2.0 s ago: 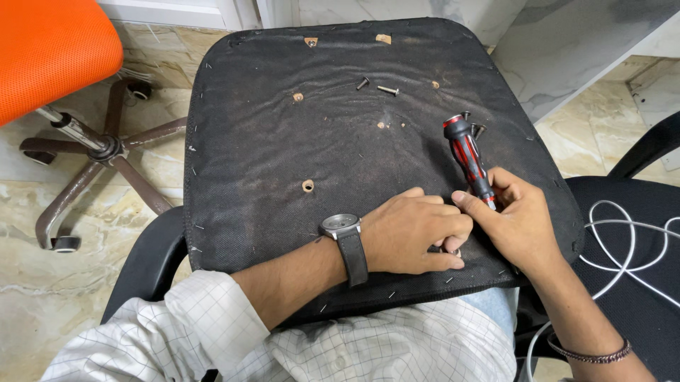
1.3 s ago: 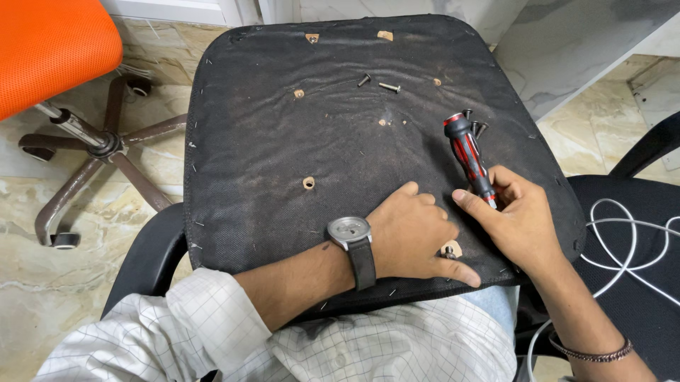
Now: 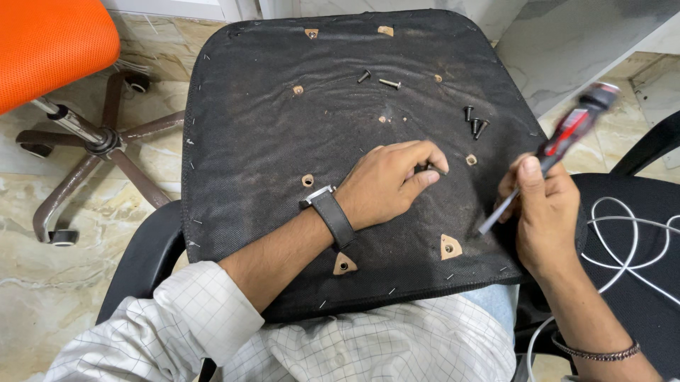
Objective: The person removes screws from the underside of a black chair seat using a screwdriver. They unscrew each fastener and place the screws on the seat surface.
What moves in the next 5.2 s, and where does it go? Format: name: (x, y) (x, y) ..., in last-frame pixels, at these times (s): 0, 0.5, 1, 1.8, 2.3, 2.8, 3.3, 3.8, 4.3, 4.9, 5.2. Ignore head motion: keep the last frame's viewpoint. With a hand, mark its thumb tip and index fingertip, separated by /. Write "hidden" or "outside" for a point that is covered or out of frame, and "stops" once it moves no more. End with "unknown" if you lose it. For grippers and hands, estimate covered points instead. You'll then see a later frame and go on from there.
red and black screwdriver: (555, 149) (568, 160) (548, 156) (543, 176) (544, 174) (544, 174) (545, 177) (540, 179) stops
black screw: (433, 169) (432, 189) (416, 172) (415, 175) (415, 177) stops
left hand: (438, 176)/(439, 170) (434, 198)/(436, 191) (414, 183)/(421, 171) (411, 177)/(418, 170) (409, 176)/(419, 174) (415, 170)/(421, 170) stops
right hand: (531, 161)/(513, 173) (519, 162)/(517, 161) (463, 150)/(486, 161) (459, 162)/(472, 171) (460, 162)/(475, 171) (463, 161)/(473, 170) (467, 161)/(477, 169) (456, 167)/(468, 177) stops

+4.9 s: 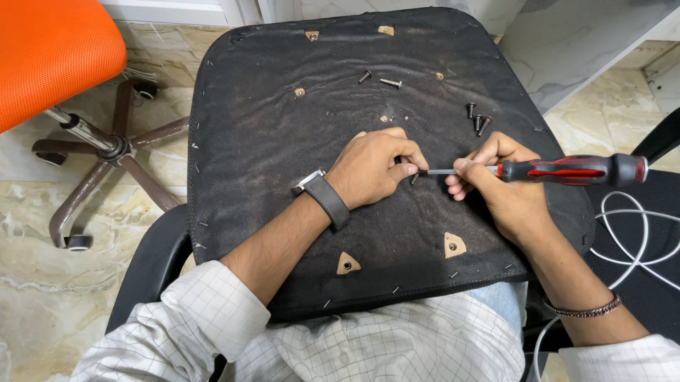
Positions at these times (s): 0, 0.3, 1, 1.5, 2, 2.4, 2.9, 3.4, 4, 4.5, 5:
right hand: (462, 161)/(475, 168) (463, 161)/(474, 169) (458, 161)/(470, 163) (455, 162)/(466, 165) (454, 166)/(463, 169) (461, 162)/(468, 165) (454, 166)/(461, 172) stops

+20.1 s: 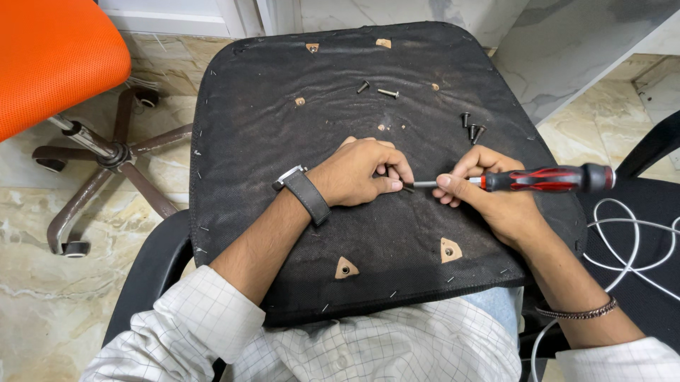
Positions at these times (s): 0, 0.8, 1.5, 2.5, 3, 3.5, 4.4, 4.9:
red and black screwdriver: (523, 180) (571, 177) (562, 174) (557, 164) (571, 159) (534, 188) (522, 187) (524, 183)
black screw: (478, 135) (478, 135) (478, 135) (469, 135) (433, 168) (415, 182) (408, 199) (409, 199)
black screw: (472, 132) (472, 132) (472, 132) (463, 132) (442, 130) (426, 125) stops
left hand: (402, 189)/(409, 183) (405, 189)/(394, 182) (401, 175)/(402, 170) (393, 157)/(392, 149) (430, 177)/(442, 158) (411, 181)/(419, 168) (413, 187)/(411, 185) (412, 187)/(409, 186)
right hand: (444, 178)/(453, 180) (520, 135)/(538, 144) (516, 146)/(509, 143) (502, 143)/(498, 138) (512, 144)/(503, 157) (470, 172)/(470, 178) (460, 183)/(462, 185) (457, 180)/(468, 183)

